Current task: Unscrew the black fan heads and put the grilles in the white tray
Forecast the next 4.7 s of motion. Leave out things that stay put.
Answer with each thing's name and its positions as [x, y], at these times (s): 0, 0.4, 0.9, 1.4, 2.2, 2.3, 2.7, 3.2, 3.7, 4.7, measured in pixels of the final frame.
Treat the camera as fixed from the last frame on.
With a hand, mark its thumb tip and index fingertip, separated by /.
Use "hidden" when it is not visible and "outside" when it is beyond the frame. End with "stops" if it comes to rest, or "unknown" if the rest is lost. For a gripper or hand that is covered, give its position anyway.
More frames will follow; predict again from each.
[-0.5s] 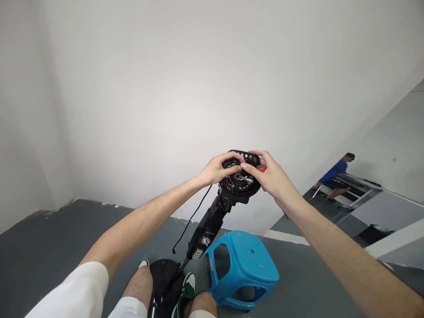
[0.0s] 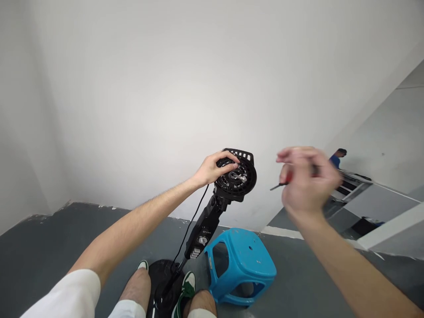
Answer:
red-handled screwdriver: [288, 180] [296, 179] [278, 189] [285, 191] [288, 176] [286, 177] [280, 175] [279, 173] [277, 179] [279, 186]
right hand: [291, 150]/[285, 161] [311, 146]/[309, 185] [268, 184]/[285, 185] [293, 202]/[300, 194] [295, 176]/[294, 174] [294, 177]/[293, 176] [287, 175]/[290, 175] [286, 173]/[287, 174] [284, 182]/[285, 182] [283, 187]/[288, 191]

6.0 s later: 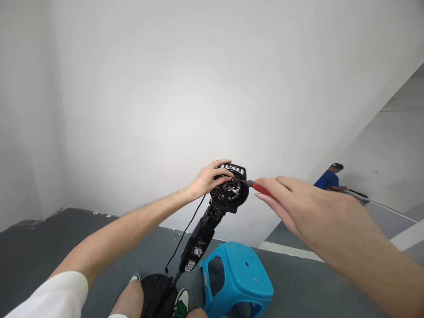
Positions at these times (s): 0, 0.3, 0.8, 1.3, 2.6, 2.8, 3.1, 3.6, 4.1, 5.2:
red-handled screwdriver: [257, 186] [255, 179] [254, 177] [249, 174] [250, 175] [257, 172] [253, 171] [246, 173] stops
left hand: [229, 178]/[233, 177] [228, 176]/[233, 177] [229, 170]/[232, 164] stops
right hand: [267, 192]/[269, 193] [255, 181]/[262, 178] [246, 172]/[262, 174] [250, 178]/[253, 174] [248, 176]/[253, 168] [247, 172]/[263, 171] [249, 172]/[261, 168] [241, 173]/[251, 165] [240, 172]/[252, 165] [244, 174]/[250, 166]

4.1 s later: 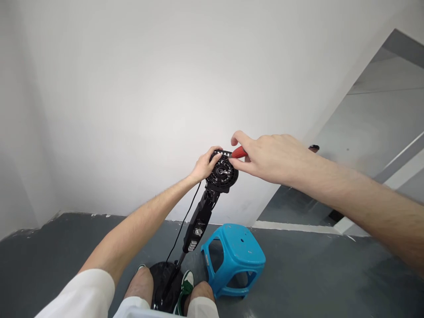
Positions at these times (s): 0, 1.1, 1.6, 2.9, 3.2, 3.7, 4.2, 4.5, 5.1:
right hand: [230, 154]/[240, 148] [233, 156]/[238, 149] [231, 151]/[241, 147] [234, 157]/[244, 151] [236, 159]/[237, 151] [236, 151]/[250, 147] [237, 159]/[239, 151] stops

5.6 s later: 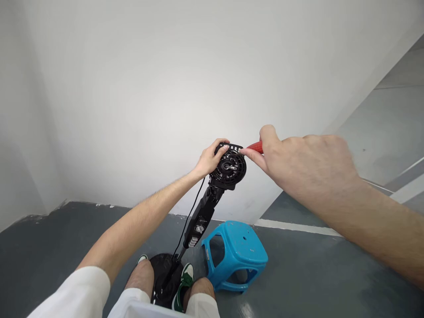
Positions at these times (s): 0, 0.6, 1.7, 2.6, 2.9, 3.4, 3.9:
red-handled screwdriver: [254, 148] [252, 150] [277, 178] [269, 178] stops
left hand: [226, 146]/[230, 144] [227, 147]/[230, 145] [228, 147]/[231, 145] [227, 147]/[230, 144] [227, 147]/[231, 144] [225, 150]/[228, 141] [220, 154]/[229, 150]
right hand: [245, 147]/[261, 145] [247, 154]/[258, 147] [280, 175]/[283, 176] unknown

